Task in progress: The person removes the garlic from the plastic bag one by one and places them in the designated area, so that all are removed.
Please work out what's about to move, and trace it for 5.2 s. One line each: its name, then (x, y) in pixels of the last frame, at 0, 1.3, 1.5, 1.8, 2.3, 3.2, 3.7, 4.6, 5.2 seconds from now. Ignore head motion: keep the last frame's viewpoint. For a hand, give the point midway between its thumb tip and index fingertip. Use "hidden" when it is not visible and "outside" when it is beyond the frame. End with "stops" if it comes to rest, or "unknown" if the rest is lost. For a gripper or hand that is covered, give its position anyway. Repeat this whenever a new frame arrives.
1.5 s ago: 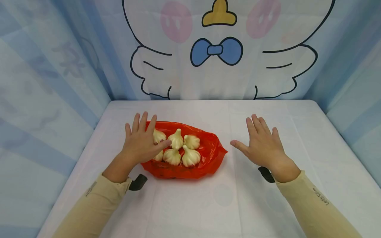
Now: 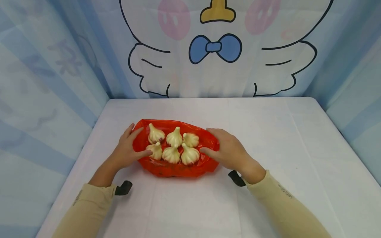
white garlic bulb: (190, 155) (188, 155) (188, 156) (188, 158) (190, 154) (214, 125) (224, 119) (227, 123) (228, 122)
right hand: (205, 139) (188, 151) (187, 153) (187, 156) (190, 152) (215, 124) (226, 118) (229, 121) (230, 120)

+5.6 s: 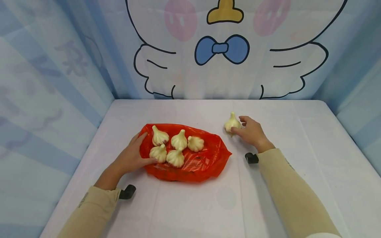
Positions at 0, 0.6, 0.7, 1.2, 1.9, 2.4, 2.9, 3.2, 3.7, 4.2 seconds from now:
right hand: (236, 123) (236, 121) (235, 120) (213, 127) (194, 139) (193, 141) (193, 141) (195, 143) (197, 141) (200, 133)

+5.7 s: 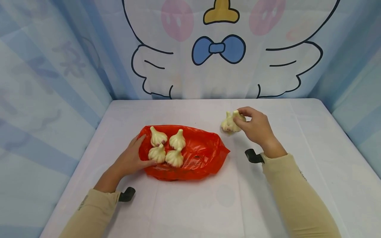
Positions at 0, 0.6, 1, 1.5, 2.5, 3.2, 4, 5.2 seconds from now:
white garlic bulb: (236, 122) (244, 122) stops
right hand: (236, 115) (247, 114) (249, 116) (249, 118) (249, 119) (250, 109) (212, 126) (178, 153)

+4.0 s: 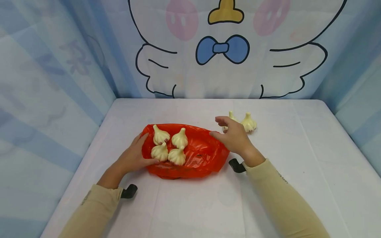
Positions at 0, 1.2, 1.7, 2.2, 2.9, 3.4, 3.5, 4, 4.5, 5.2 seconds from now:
white garlic bulb: (177, 156) (176, 157) (175, 158) (175, 158) (187, 150) (203, 139) (207, 136) (236, 127) (259, 123) (274, 124)
right hand: (214, 126) (180, 151) (179, 153) (178, 156) (187, 143) (203, 131) (208, 128) (237, 117) (261, 113) (276, 113)

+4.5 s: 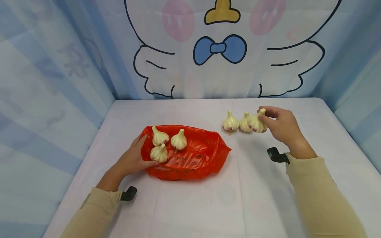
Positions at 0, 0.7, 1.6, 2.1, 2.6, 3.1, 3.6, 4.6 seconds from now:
white garlic bulb: (258, 122) (273, 122) (269, 125) (268, 126) (267, 126) (267, 126) stops
right hand: (260, 112) (275, 111) (271, 115) (270, 115) (269, 115) (270, 119) stops

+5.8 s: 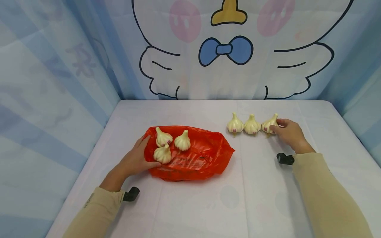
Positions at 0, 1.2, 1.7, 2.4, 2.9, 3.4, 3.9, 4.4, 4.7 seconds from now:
right hand: (274, 122) (263, 111) (238, 115) (201, 128) (193, 135) (187, 138) (183, 140) stops

